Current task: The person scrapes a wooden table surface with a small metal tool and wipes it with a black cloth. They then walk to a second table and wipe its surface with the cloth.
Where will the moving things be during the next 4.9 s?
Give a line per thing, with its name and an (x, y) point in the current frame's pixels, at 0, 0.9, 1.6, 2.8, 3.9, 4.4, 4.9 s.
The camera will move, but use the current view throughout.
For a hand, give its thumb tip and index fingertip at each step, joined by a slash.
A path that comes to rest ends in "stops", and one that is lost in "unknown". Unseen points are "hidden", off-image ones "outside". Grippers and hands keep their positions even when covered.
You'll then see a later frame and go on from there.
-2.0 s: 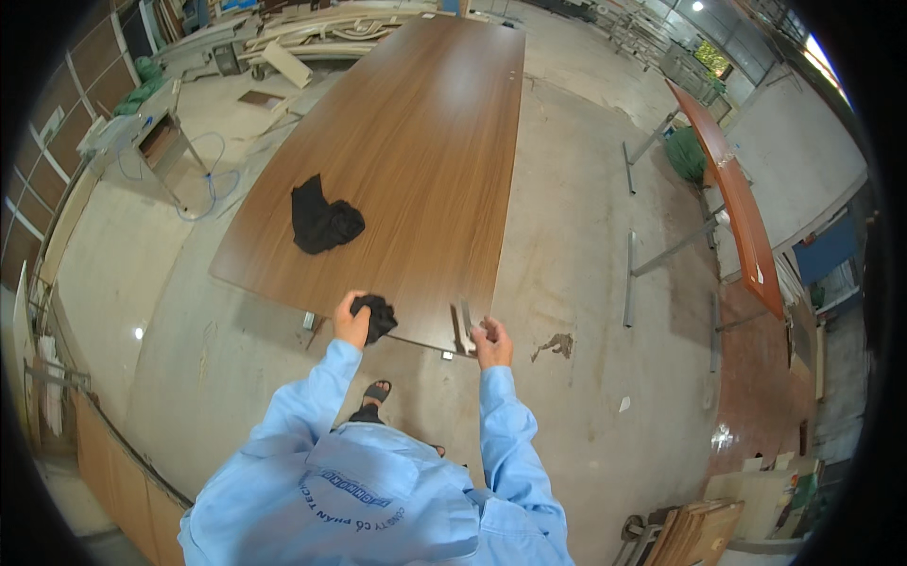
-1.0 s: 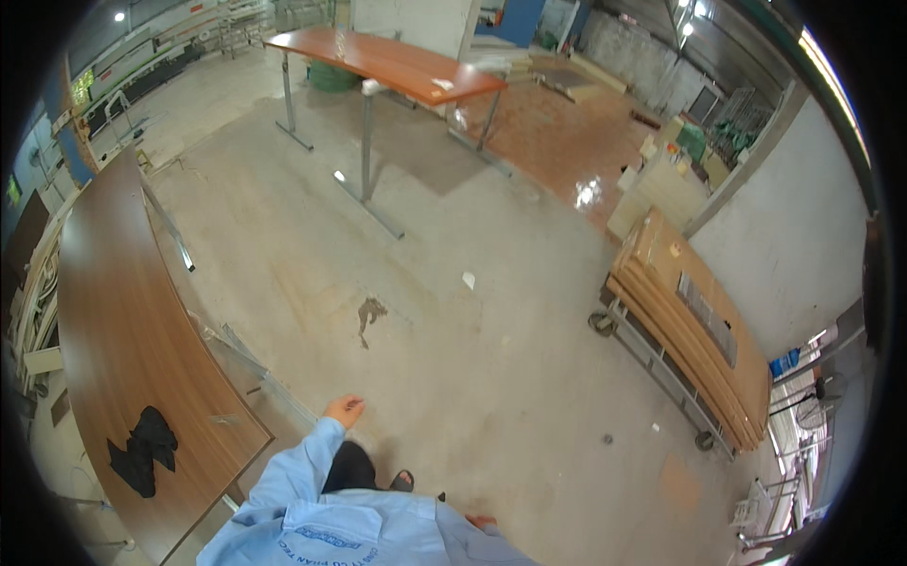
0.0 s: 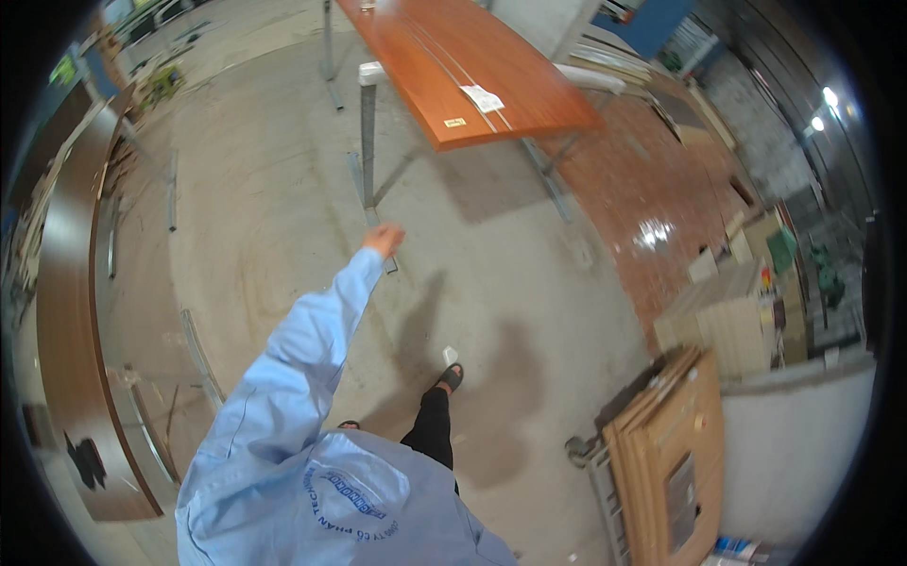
left hand: (394, 226)/(396, 230) (401, 122)/(407, 135) (338, 135)/(336, 148) (528, 78)/(525, 71) (391, 396)/(404, 396) (394, 382)/(397, 387) (339, 360)/(344, 368)
right hand: (458, 498)/(456, 497) (574, 167)/(572, 161) (555, 142)/(556, 125) (575, 175)/(569, 180) (505, 83)/(505, 66) (393, 76)/(396, 56) (375, 63)/(383, 43)

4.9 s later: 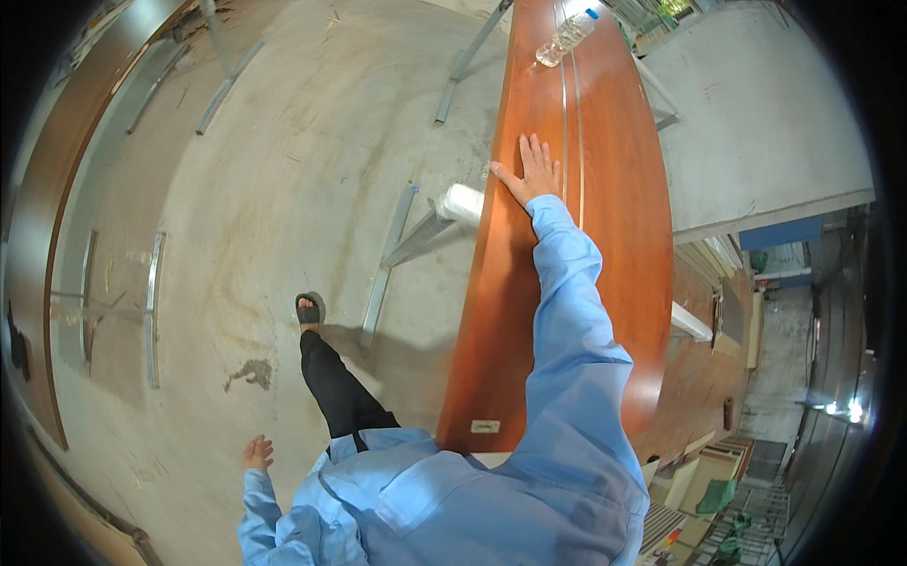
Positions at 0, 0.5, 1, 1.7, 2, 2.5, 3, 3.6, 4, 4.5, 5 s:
left hand: (258, 436)/(260, 435) (182, 337)/(188, 342) (203, 258)/(206, 269) (290, 57)/(290, 65) (310, 55)/(306, 63) (340, 38)/(339, 46) outside outside outside outside outside
right hand: (492, 166)/(525, 137) (484, 119)/(512, 97) (497, 69)/(523, 53) (519, 26)/(538, 25) (515, 5)/(532, 3) outside outside outside/(556, 2) outside (582, 5)/(593, 12) outside

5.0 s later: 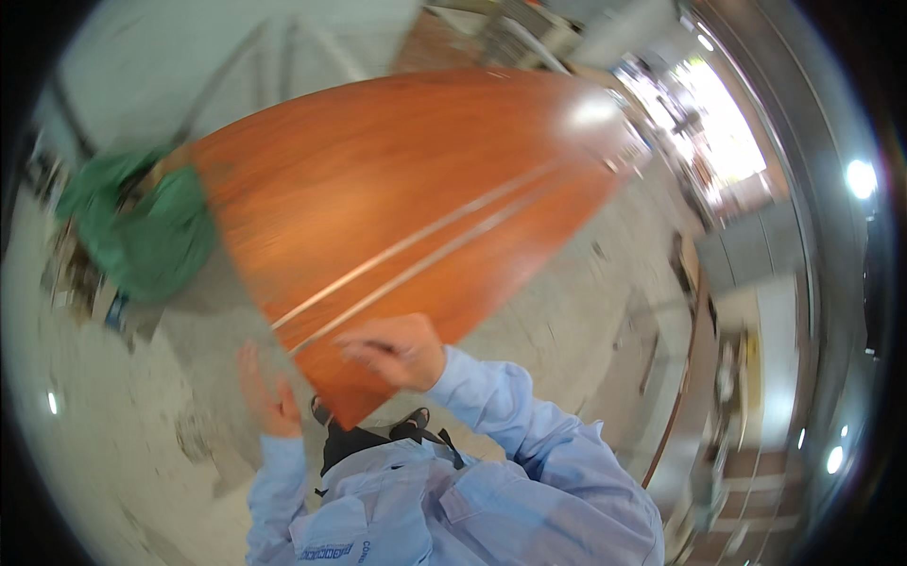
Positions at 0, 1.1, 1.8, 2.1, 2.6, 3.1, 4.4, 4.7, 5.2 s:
black cloth: hidden (712, 313) (712, 313) (712, 313) (712, 313) (712, 313) (762, 331) (694, 281) (671, 205)
left hand: (296, 379)/(273, 352) (512, 283)/(524, 245) (585, 226)/(593, 199) (591, 207)/(594, 192) (603, 188)/(604, 179) (613, 237)/(608, 236) (631, 226)/(628, 228) (655, 238)/(652, 237) (671, 208)/(668, 208)
right hand: (357, 353)/(349, 346) (525, 390)/(519, 391) (549, 406)/(544, 408) (567, 366)/(563, 367) (621, 289)/(617, 290) (623, 334)/(620, 335) (751, 323)/(750, 325) (695, 281)/(695, 284) (667, 204)/(667, 203)

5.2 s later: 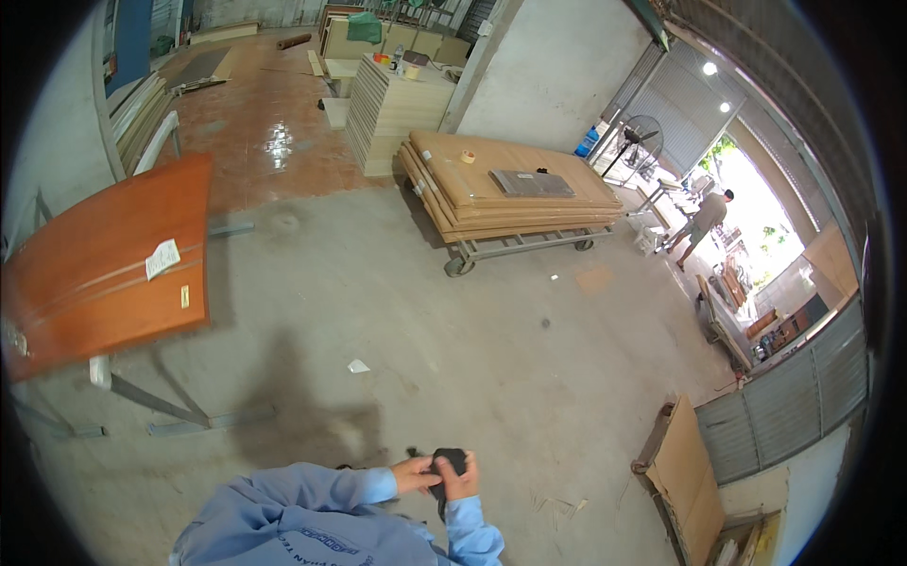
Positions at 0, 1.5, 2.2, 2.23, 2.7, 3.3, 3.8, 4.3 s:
black cloth: (446, 468) (398, 215) (384, 214) (385, 208) (377, 145) (361, 109) (355, 109) (358, 127)
left hand: (436, 479)/(445, 471) (278, 290)/(279, 296) (272, 200)/(274, 207) (275, 193)/(276, 200) (299, 169)/(298, 175) (285, 125)/(288, 126) (285, 151)/(288, 157) (319, 137)/(319, 143)
right hand: (438, 462)/(448, 456) (377, 219)/(378, 222) (385, 215)/(388, 219) (386, 209)/(389, 212) (377, 149)/(377, 150) (358, 113)/(363, 118) (354, 114)/(354, 115) (356, 130)/(350, 131)

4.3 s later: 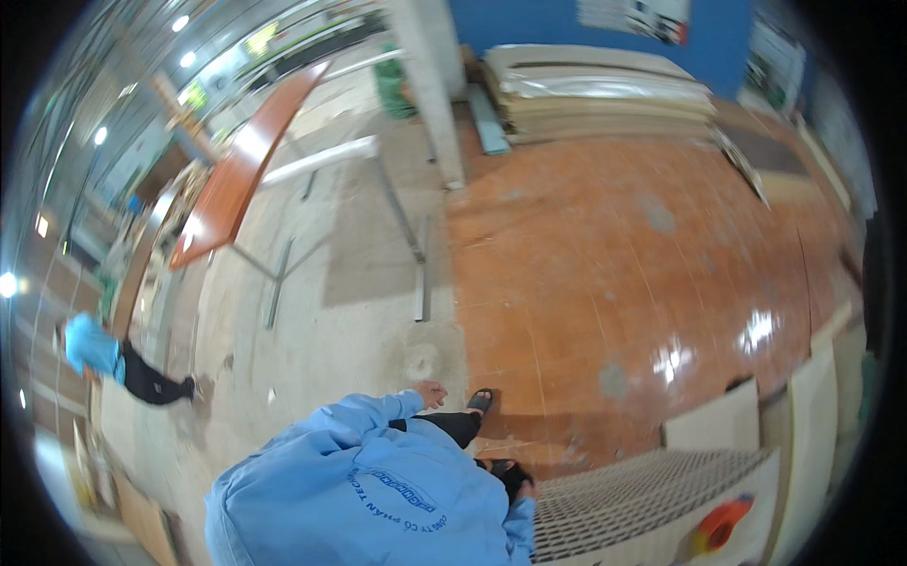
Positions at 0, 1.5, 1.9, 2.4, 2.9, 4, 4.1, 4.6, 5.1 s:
black cloth: (509, 477) (254, 206) (248, 197) (259, 189) (269, 181) (225, 202) (225, 203) (221, 207) (215, 212)
left hand: (443, 393)/(443, 395) (345, 457)/(354, 460) (301, 400)/(308, 400) (300, 409)/(308, 413) (237, 398)/(243, 399) (184, 267)/(192, 269) (185, 267)/(194, 270) (192, 261)/(197, 269) (185, 264)/(192, 273)
right hand: (519, 474)/(524, 462) (253, 201)/(254, 195) (240, 215)/(243, 207) (248, 200)/(255, 191) (259, 185)/(267, 176) (223, 206)/(224, 196) unknown

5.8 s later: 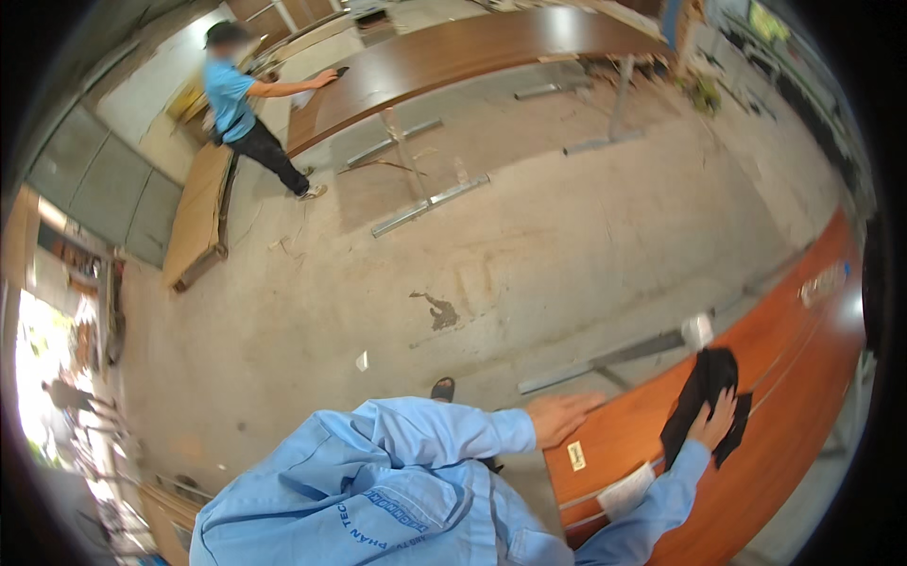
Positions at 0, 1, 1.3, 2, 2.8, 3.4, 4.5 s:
left hand: (580, 423)/(596, 396) (575, 449)/(596, 411) (584, 441)/(605, 403) (600, 416)/(618, 382) (602, 417)/(621, 386) (615, 420)/(628, 386) (588, 401)/(584, 396)

